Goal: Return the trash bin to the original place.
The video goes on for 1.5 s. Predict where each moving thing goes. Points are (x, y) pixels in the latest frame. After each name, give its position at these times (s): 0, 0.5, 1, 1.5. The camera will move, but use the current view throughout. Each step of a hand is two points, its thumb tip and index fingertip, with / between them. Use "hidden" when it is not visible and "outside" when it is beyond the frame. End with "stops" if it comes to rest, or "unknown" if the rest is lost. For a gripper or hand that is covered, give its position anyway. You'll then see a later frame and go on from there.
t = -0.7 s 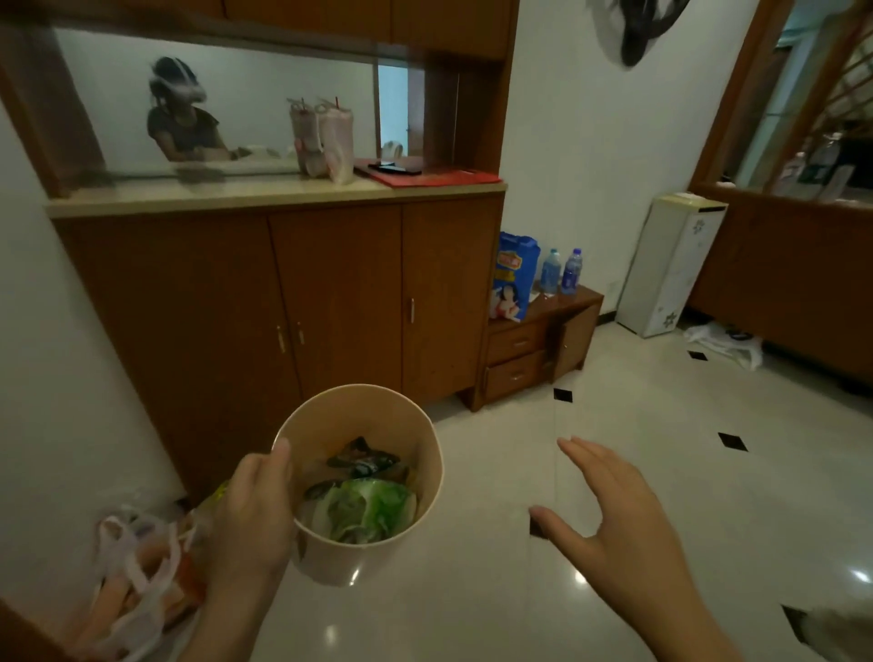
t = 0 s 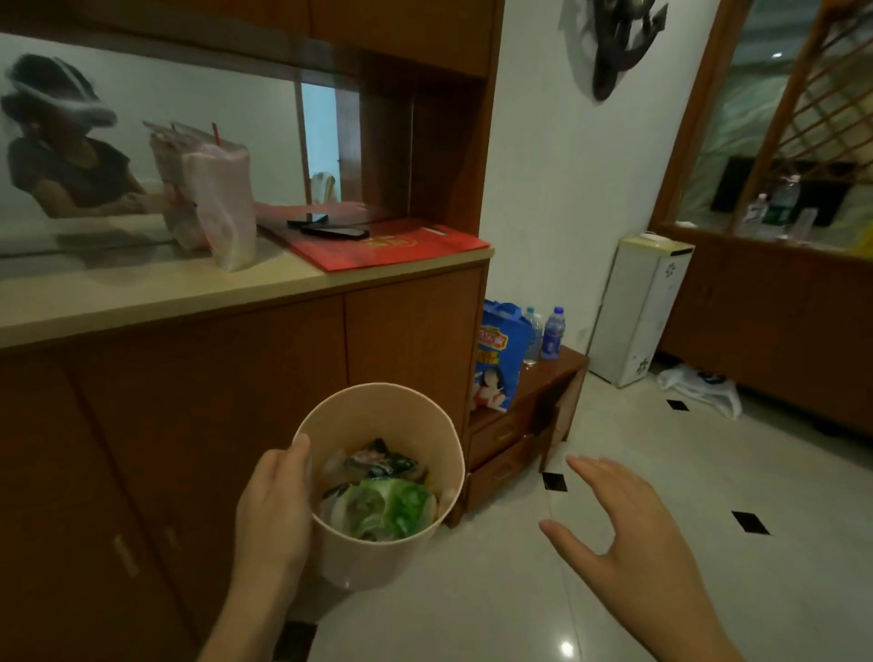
small beige plastic trash bin: (379, 485) (436, 252) (436, 192) (435, 202)
left hand: (298, 428)/(326, 456) (392, 216)/(407, 220) (401, 148)/(420, 166) (404, 170)/(412, 187)
right hand: (539, 527)/(562, 455) (446, 276)/(474, 234) (443, 190)/(462, 172) (442, 195)/(464, 183)

